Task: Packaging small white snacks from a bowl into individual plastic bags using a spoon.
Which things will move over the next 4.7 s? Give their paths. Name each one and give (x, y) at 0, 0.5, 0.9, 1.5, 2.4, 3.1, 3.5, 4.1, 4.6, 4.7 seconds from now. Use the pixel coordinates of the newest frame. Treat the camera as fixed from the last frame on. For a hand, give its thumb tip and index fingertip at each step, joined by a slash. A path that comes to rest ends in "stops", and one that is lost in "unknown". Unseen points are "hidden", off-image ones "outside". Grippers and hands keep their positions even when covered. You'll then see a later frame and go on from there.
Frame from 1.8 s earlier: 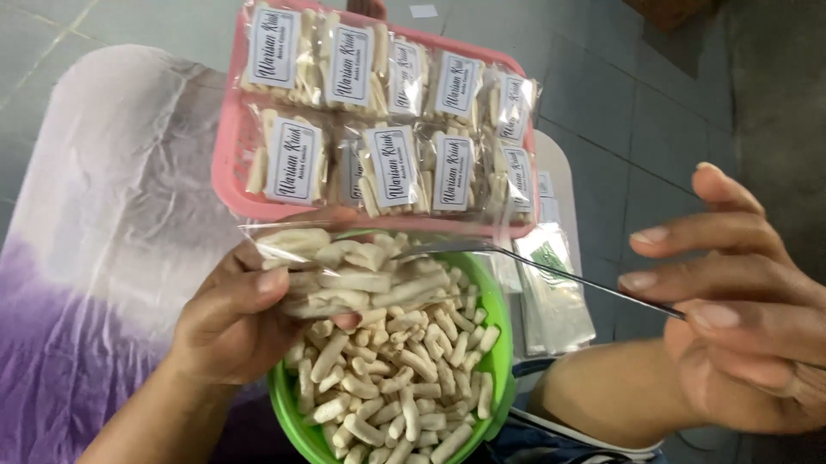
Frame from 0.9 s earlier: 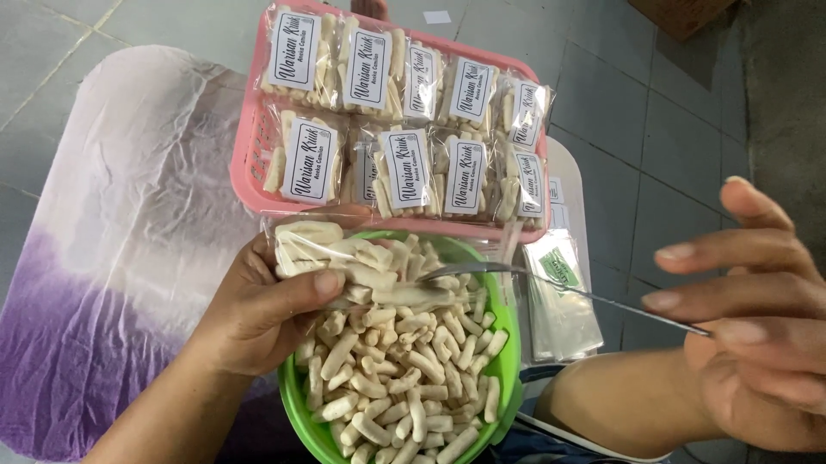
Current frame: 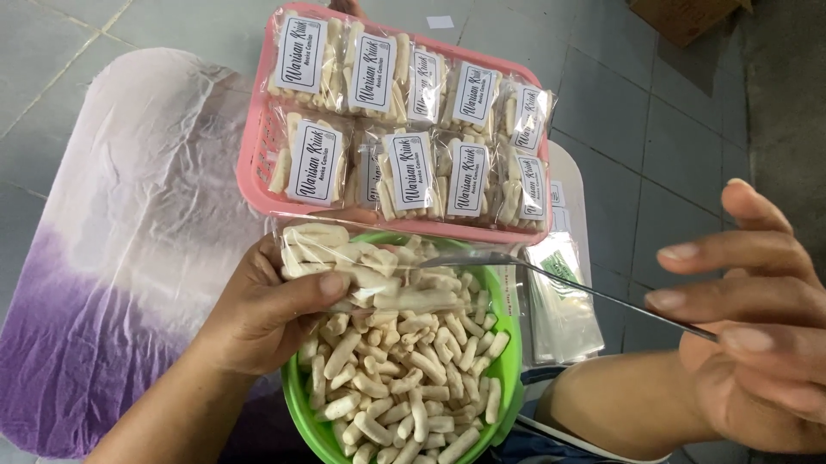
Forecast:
metal spoon: (561, 280) (534, 290) (547, 272) (566, 262) (593, 261) (577, 267) (570, 271) (578, 269) (563, 265) (563, 265)
left hand: (340, 292)/(360, 227) (333, 287)/(350, 231) (329, 294)/(362, 239) (346, 301)/(369, 229) (351, 296)/(364, 233) (361, 298)/(364, 225) (358, 289)/(363, 222) (353, 283)/(359, 216) (361, 286)/(365, 219) (360, 285)/(365, 218)
right hand: (782, 366)/(711, 334) (738, 367)/(681, 329) (780, 374)/(706, 323) (805, 365)/(738, 317) (800, 331)/(725, 289) (722, 231)/(682, 230) (710, 243)/(663, 235) (734, 239)/(681, 232) (713, 232)/(663, 227) (709, 227)/(669, 225)

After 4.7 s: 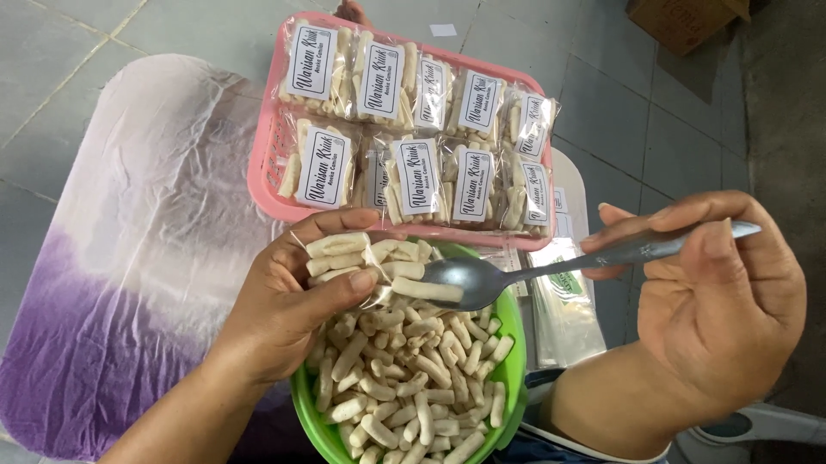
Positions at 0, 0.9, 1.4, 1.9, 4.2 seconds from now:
metal spoon: (568, 266) (592, 261) (592, 270) (591, 278) (611, 279)
clear plastic bag of white snacks, unlabeled: (390, 271) (406, 280) (413, 279) (414, 286) (410, 296)
left hand: (367, 284)/(371, 218) (365, 298)/(389, 242) (373, 296)/(395, 245) (381, 309)/(397, 251) (372, 303)/(387, 252)
right hand: (712, 228)/(672, 227) (790, 264)/(738, 240) (785, 307)/(746, 266) (771, 323)/(752, 298) outside/(718, 303)

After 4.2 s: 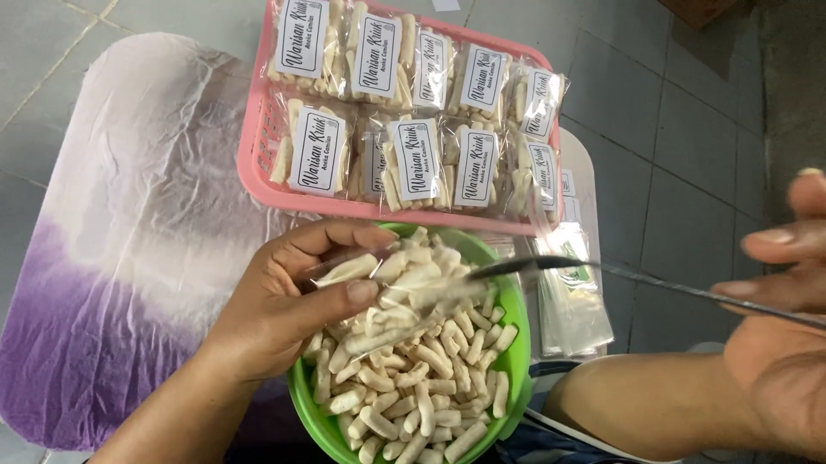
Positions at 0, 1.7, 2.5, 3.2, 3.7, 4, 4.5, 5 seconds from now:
metal spoon: (619, 272) hidden (609, 263) (600, 271) (598, 276) (573, 289) (555, 274) (623, 265)
clear plastic bag of white snacks, unlabeled: (407, 290) (393, 266) (384, 264) stops
left hand: (366, 298)/(383, 244) (360, 290)/(373, 210) (361, 292)/(367, 200) (358, 275)/(356, 190) (371, 294)/(365, 189) (369, 292)/(358, 191) (370, 292)/(364, 190) (363, 285)/(356, 193)

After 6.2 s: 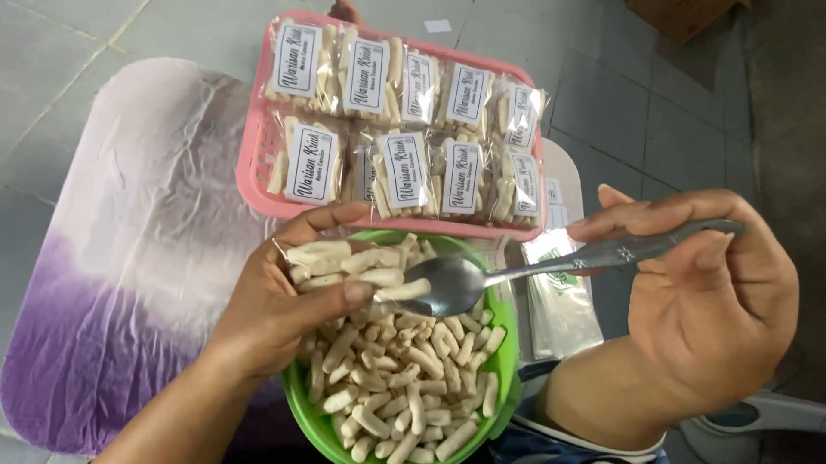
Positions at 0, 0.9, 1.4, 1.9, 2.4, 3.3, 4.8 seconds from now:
metal spoon: (549, 266) (586, 251) (582, 258) (568, 280) (556, 294) (595, 270) (588, 298)
clear plastic bag of white snacks, unlabeled: (377, 271) (389, 269) (398, 284) (403, 314) (403, 315) (409, 305) (407, 319)
left hand: (364, 299)/(365, 210) (362, 286)/(369, 218) (347, 283)/(382, 258) (384, 319)/(407, 276) (386, 317)/(404, 287) (385, 304)/(393, 285) (388, 329)/(408, 294)
right hand: (713, 241)/(665, 260) (758, 228)/(704, 216) (749, 248)/(703, 228) (723, 303)/(691, 263) (747, 362)/(693, 292) (808, 363)/(736, 285) (790, 285)/(744, 243)

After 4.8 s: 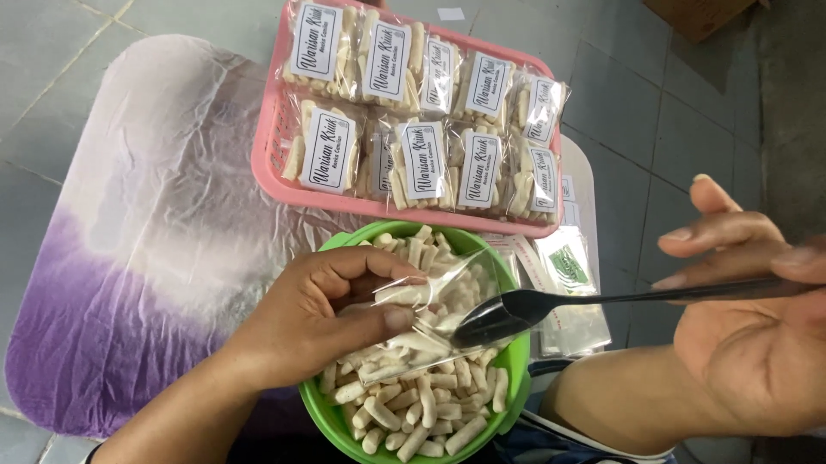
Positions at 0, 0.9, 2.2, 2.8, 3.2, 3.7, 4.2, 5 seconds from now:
metal spoon: (607, 299) (600, 283) (569, 286) (544, 277) (551, 295) (608, 272) (616, 287) (797, 319)
clear plastic bag of white snacks, unlabeled: (419, 313) (414, 299) (411, 306) (407, 298) (416, 304) (418, 299) (416, 296) (403, 243)
left hand: (400, 323)/(421, 288) (405, 343)/(422, 274) (404, 317)/(422, 261) (405, 318)/(420, 252) (395, 331)/(423, 242) (393, 327)/(415, 239) (396, 322)/(416, 240) (367, 280)/(380, 213)
right hand: (822, 294)/(775, 250) outside/(713, 285) (801, 323)/(751, 271) (770, 302)/(750, 285) (808, 354)/(755, 317) outside/(748, 272) (825, 359)/(778, 296) outside

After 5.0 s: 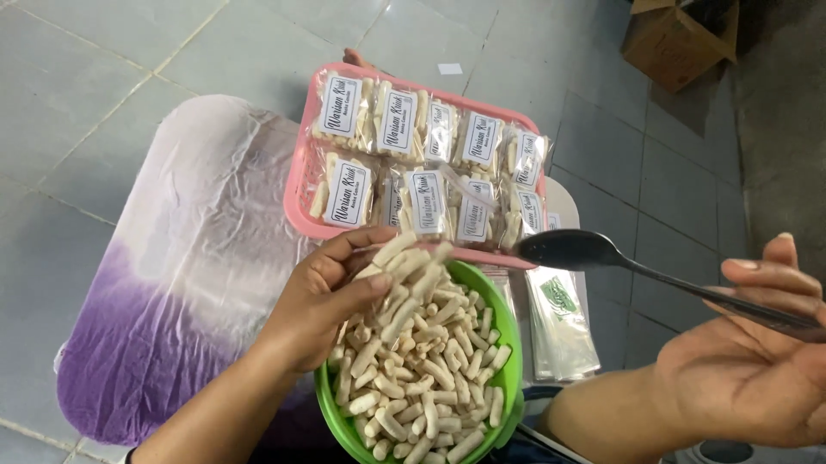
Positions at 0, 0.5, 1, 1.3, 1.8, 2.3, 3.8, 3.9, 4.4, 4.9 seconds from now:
metal spoon: (645, 272) (505, 346) (473, 344) (483, 342) stops
clear plastic bag of white snacks, unlabeled: (413, 258) (384, 222) (347, 214) (351, 204) (346, 209) (341, 203) (344, 213) (340, 207) (330, 213) (335, 213)
left hand: (384, 289)/(394, 234) (379, 273)/(366, 224) (354, 264)/(346, 220) (351, 261)/(346, 218) (346, 268)/(342, 213) (341, 265)/(335, 209) (345, 270)/(341, 212) (341, 268)/(337, 212) (331, 272)/(327, 219) (335, 273)/(328, 215)
right hand: outside/(808, 298) (576, 330)/(560, 318) (547, 334)/(529, 310) (595, 273)/(590, 263) (523, 212)/(539, 218) (540, 215)/(541, 214) (543, 220)/(542, 221) (548, 218)/(546, 220) (541, 218)/(540, 220) (559, 239)/(554, 209)

